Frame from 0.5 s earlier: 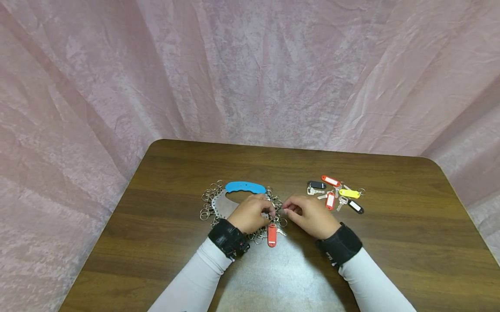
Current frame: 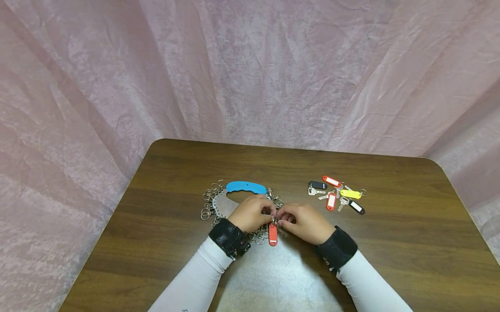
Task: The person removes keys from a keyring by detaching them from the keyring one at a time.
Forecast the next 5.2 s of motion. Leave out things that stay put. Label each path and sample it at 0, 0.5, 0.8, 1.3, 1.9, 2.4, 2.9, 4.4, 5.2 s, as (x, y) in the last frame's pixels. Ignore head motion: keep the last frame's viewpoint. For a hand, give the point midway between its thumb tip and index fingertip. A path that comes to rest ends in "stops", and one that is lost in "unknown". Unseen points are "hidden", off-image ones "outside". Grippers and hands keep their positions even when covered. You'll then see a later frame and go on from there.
key with red tag: (273, 232) (273, 232) (273, 232) (277, 229) (282, 222) (283, 219) (284, 219) (283, 218) (279, 218)
left hand: (270, 216) (271, 214) (271, 214) (270, 211) (271, 212) (276, 207) (276, 210) (275, 209) (273, 206)
right hand: (276, 219) (276, 222) (276, 223) (281, 217) (282, 209) (282, 207) (280, 208) stops

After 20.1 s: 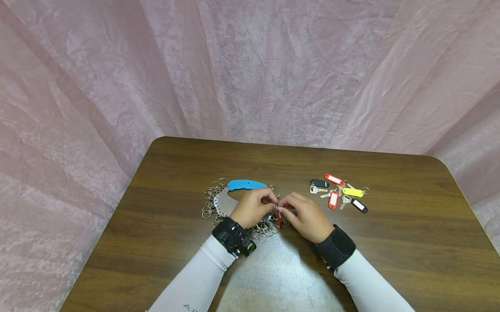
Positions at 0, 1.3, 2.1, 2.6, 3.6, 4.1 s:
key with red tag: (280, 218) (292, 205) (319, 196) (325, 197) hidden hidden
right hand: (276, 208) (292, 197) (319, 188) (326, 189) (306, 195) (300, 198)

